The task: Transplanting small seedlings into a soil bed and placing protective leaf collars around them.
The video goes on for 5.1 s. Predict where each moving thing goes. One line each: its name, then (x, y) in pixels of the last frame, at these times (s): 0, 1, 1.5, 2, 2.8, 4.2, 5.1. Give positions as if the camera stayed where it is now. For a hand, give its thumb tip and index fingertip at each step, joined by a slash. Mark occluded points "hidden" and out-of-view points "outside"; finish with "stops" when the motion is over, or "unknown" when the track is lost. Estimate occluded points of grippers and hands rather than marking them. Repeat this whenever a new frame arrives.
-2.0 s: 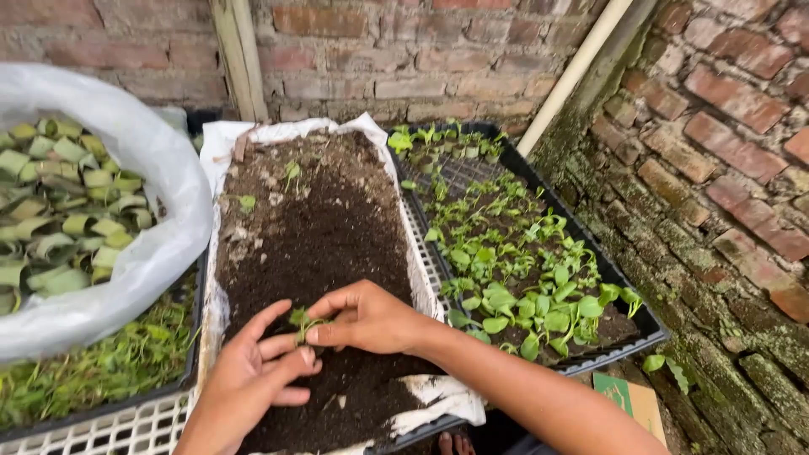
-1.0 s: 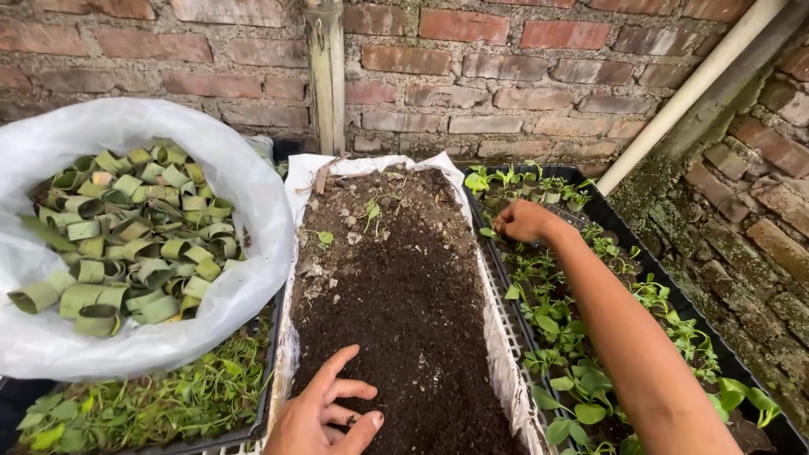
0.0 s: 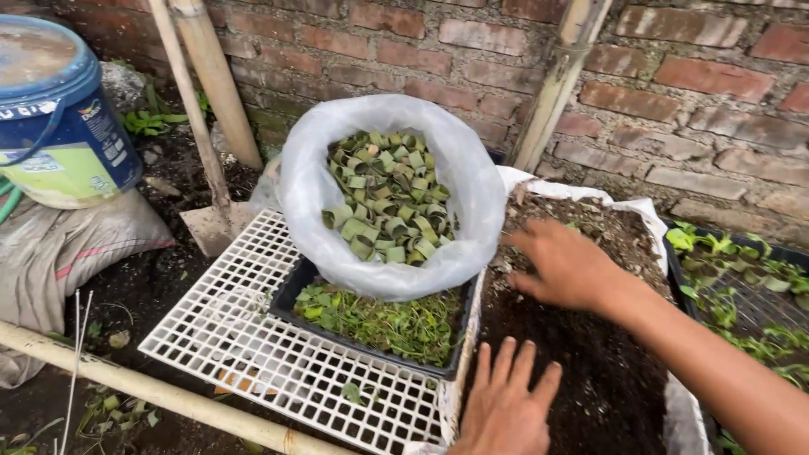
small bunch of green seedlings: hidden hidden hidden hidden hidden (503, 315) (515, 349)
left hand: (539, 428)/(557, 365) (575, 435)/(561, 392) unknown
right hand: (507, 282)/(500, 241) (456, 209)/(449, 202) (419, 157)/(400, 153) (420, 174)/(413, 172) (560, 429)/(566, 411) (510, 324)/(506, 328) (523, 359)/(521, 365)

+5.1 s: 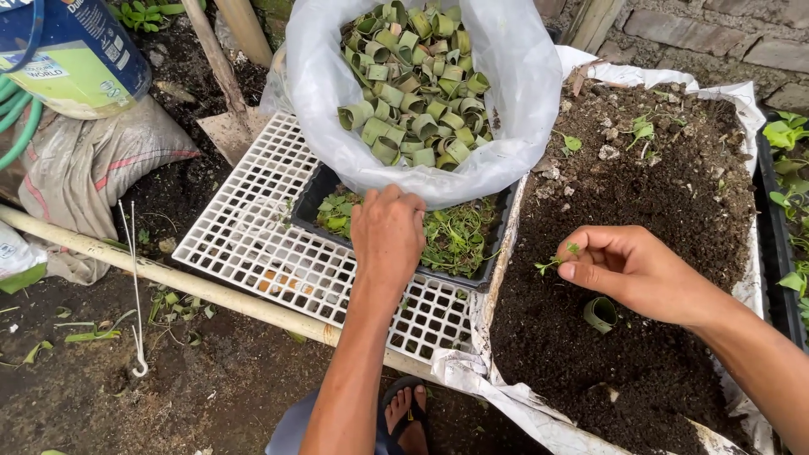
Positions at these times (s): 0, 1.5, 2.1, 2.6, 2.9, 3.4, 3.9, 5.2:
small bunch of green seedlings: (554, 263) (491, 276) (494, 282) (476, 235) (474, 230) (470, 219) (532, 235) (546, 258)
left hand: (420, 216)/(420, 207) (500, 262)/(508, 248) (508, 254)/(519, 241) (471, 231)/(474, 222) (468, 232)/(472, 228) (408, 193)/(406, 165) (378, 238)/(375, 232) (378, 211)/(382, 208)
right hand: (563, 274)/(559, 279) (510, 288)/(509, 263) (521, 276)/(525, 261) (480, 240)/(468, 226) (465, 240)/(456, 223) (490, 223)/(491, 209) (558, 240)/(559, 223) (571, 263)/(567, 251)

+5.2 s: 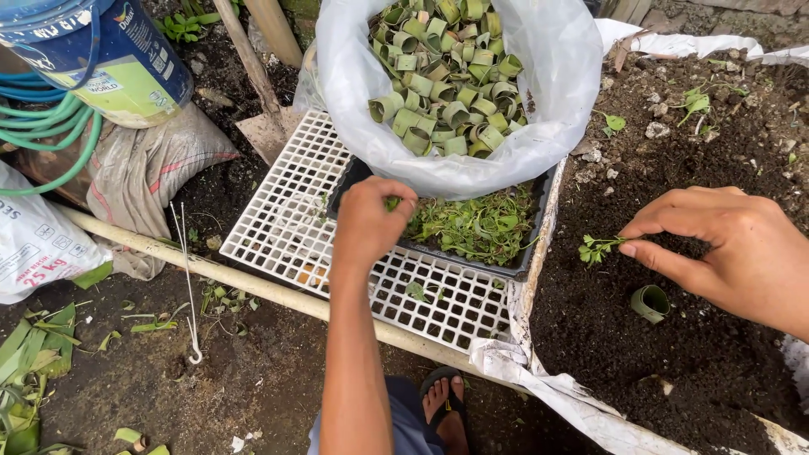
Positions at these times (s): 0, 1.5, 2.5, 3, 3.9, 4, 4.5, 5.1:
small bunch of green seedlings: (597, 248) (546, 252) (571, 270) (596, 276) (725, 235) (731, 229) (638, 229) (598, 193)
left hand: (415, 204)/(419, 201) (550, 227)/(546, 210) (574, 258)/(569, 180) (609, 265)/(608, 189) (759, 265)/(763, 246) (761, 257)/(762, 239) (643, 241)/(637, 242) (605, 198)/(600, 207)
right hand: (626, 252)/(620, 239) (564, 241)/(571, 184) (591, 258)/(584, 221) (624, 265)/(611, 253) (768, 272)/(772, 248) (755, 275)/(760, 254) (641, 320)/(632, 294) (556, 284)/(558, 255)

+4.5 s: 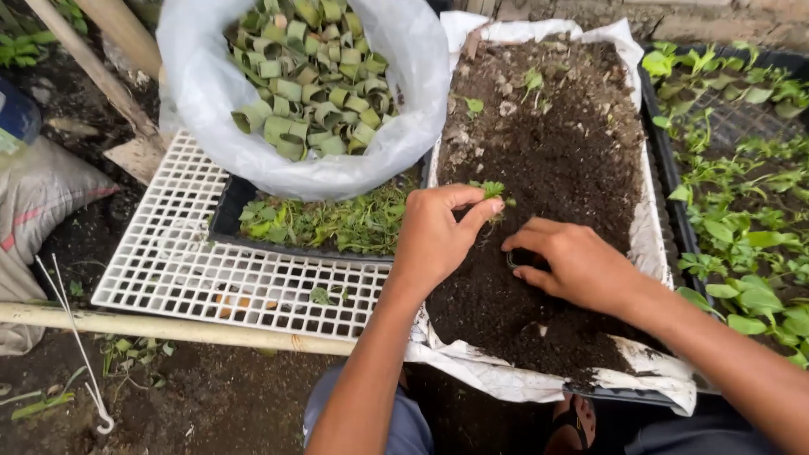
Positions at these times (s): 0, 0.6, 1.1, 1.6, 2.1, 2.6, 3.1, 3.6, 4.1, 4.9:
small bunch of green seedlings: (492, 192) (453, 165) (519, 209) (519, 228) (514, 223) (515, 225) (514, 228) (517, 229) (514, 228) (493, 230)
left hand: (496, 202)/(494, 204) (459, 169)/(458, 178) (525, 226)/(525, 229) (522, 239)/(516, 252) (519, 236)/(515, 244) (512, 236)/(513, 235) (514, 244)/(514, 244) (522, 239)/(512, 253) (508, 238)/(509, 245) (493, 249)/(488, 262)
right hand: (517, 271)/(509, 250) (449, 254)/(449, 228) (545, 233)/(530, 222) (540, 271)/(528, 250) (533, 265)/(518, 229) (541, 274)/(512, 264) (537, 280)/(526, 279) (529, 296)/(515, 279) (559, 251)/(555, 237) (529, 268)/(529, 237)

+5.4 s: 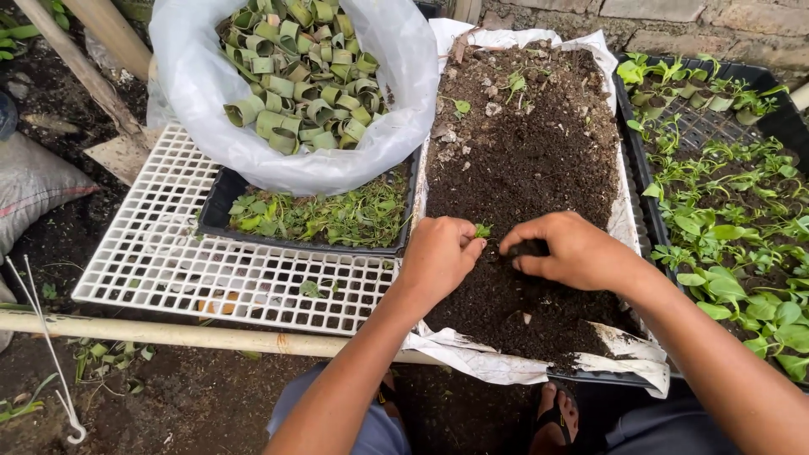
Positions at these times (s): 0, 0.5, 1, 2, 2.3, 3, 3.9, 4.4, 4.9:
rolled green leaf collar: hidden hidden hidden (482, 249) (486, 258) (484, 265) (501, 276) (500, 282) (496, 283)
small bunch of green seedlings: (482, 231) (478, 230) (478, 234) (470, 233) (482, 243) (482, 252) (485, 264) (490, 271) (487, 271)
left hand: (477, 246)/(474, 258) (474, 247)/(477, 251) (471, 246)/(469, 258) (469, 244)/(473, 247) (473, 259)/(480, 247) (483, 274)/(484, 252) (486, 271)/(492, 263) (489, 278)/(498, 272) (490, 278)/(498, 270)
right hand: (514, 260)/(501, 254) (529, 262)/(495, 240) (522, 273)/(495, 261) (479, 314)/(477, 285) (509, 278)/(509, 263) (492, 281)/(486, 248) (524, 291)/(528, 257) (529, 272)/(512, 263) (537, 301)/(505, 268)

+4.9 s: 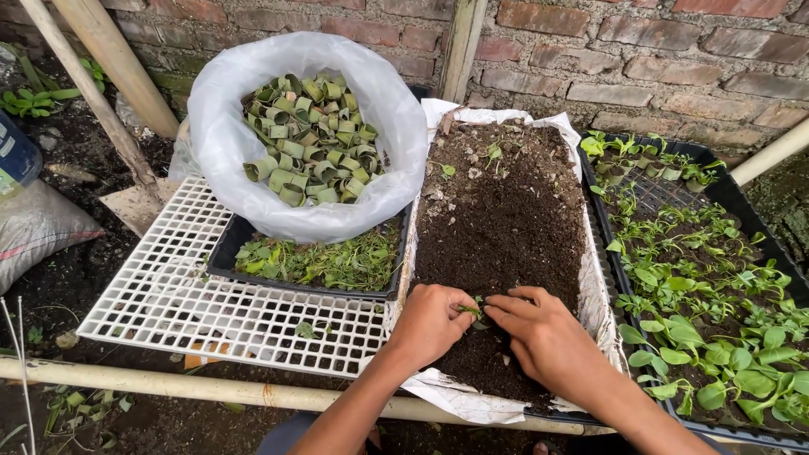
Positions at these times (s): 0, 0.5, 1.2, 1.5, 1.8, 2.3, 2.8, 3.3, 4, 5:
rolled green leaf collar: (479, 321) (477, 322) (482, 320) (481, 319) (469, 313) (485, 309) (483, 307) (480, 307) (474, 308) (501, 330)
small bunch of green seedlings: (470, 310) (469, 311) (471, 311) (470, 310) (462, 298) (478, 297) (476, 297) (467, 294) (464, 293) (495, 316)
left hand: (473, 316)/(481, 309) (471, 316)/(479, 309) (473, 316)/(480, 311) (471, 323)/(478, 312) (460, 315)/(469, 308) (472, 302)/(479, 292) (478, 304)/(481, 296) (467, 305)/(473, 299) (465, 301)/(472, 295) (497, 328)/(505, 316)
right hand: (516, 338)/(487, 307) (511, 341)/(483, 315) (524, 330)/(494, 305) (519, 317)/(510, 302) (490, 335)/(487, 322) (504, 308)/(495, 304) (499, 309)/(490, 301) (496, 303)/(483, 295) (511, 332)/(481, 314) (513, 346)/(506, 319)

